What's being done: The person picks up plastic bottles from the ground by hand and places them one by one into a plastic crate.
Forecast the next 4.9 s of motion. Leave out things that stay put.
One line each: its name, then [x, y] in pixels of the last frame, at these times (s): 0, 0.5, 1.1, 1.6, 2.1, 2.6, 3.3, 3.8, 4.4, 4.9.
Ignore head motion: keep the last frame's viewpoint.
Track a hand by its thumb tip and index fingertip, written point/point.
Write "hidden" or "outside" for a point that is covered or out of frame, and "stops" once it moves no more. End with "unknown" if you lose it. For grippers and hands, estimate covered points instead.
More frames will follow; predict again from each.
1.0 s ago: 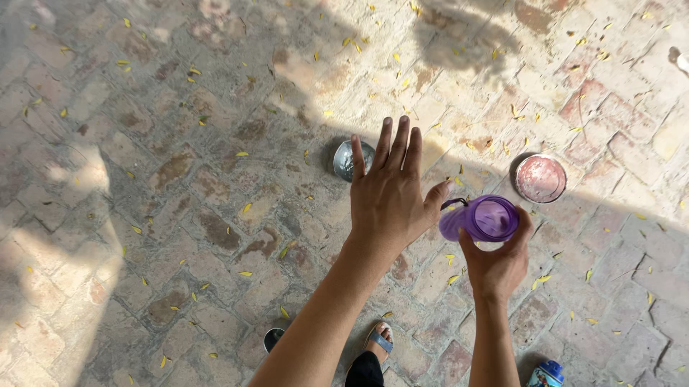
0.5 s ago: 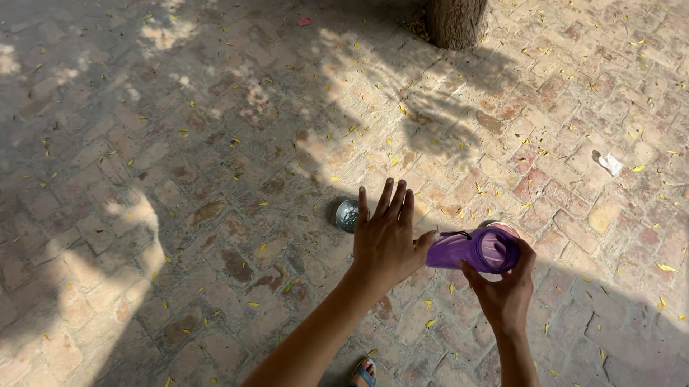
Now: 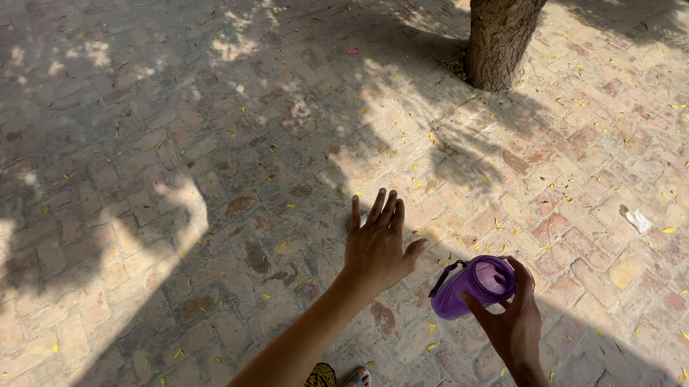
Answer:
purple plastic bottle: [472, 288] [388, 201] [279, 139] [239, 81] [215, 39] [145, 42] [1, 37] outside outside outside
left hand: [425, 239]/[396, 199] [366, 179]/[330, 146] [236, 125]/[206, 98] [193, 81]/[154, 62] [168, 34]/[123, 26] [95, 39]/[44, 34] outside outside outside outside
right hand: [464, 296]/[510, 259] [380, 208]/[416, 162] [274, 145]/[290, 95] [237, 90]/[238, 37] [214, 48]/outside [145, 52]/[119, 4] outside outside outside outside

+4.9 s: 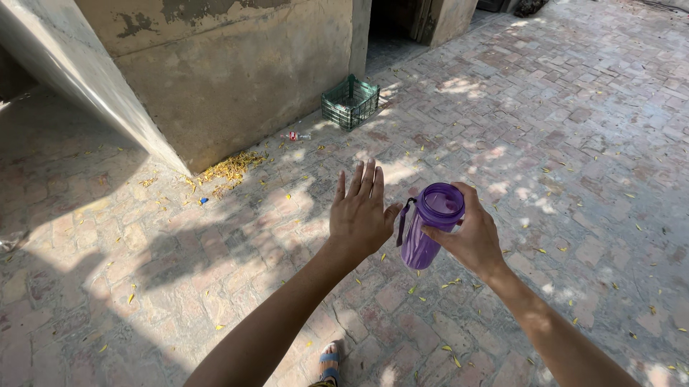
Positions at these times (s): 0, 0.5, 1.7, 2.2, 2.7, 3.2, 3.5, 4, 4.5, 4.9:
purple plastic bottle: [432, 226] [399, 153] [413, 54] [396, 29] [386, 19] outside outside outside outside outside
left hand: [399, 202]/[377, 166] [378, 131]/[362, 107] [398, 42]/[382, 30] [380, 11]/[366, 2] [374, 1]/outside outside outside outside outside outside
right hand: [423, 229]/[454, 185] [392, 154]/[416, 122] [410, 55]/[423, 29] [392, 31]/[402, 6] [383, 21]/outside [392, 1]/outside outside outside outside outside

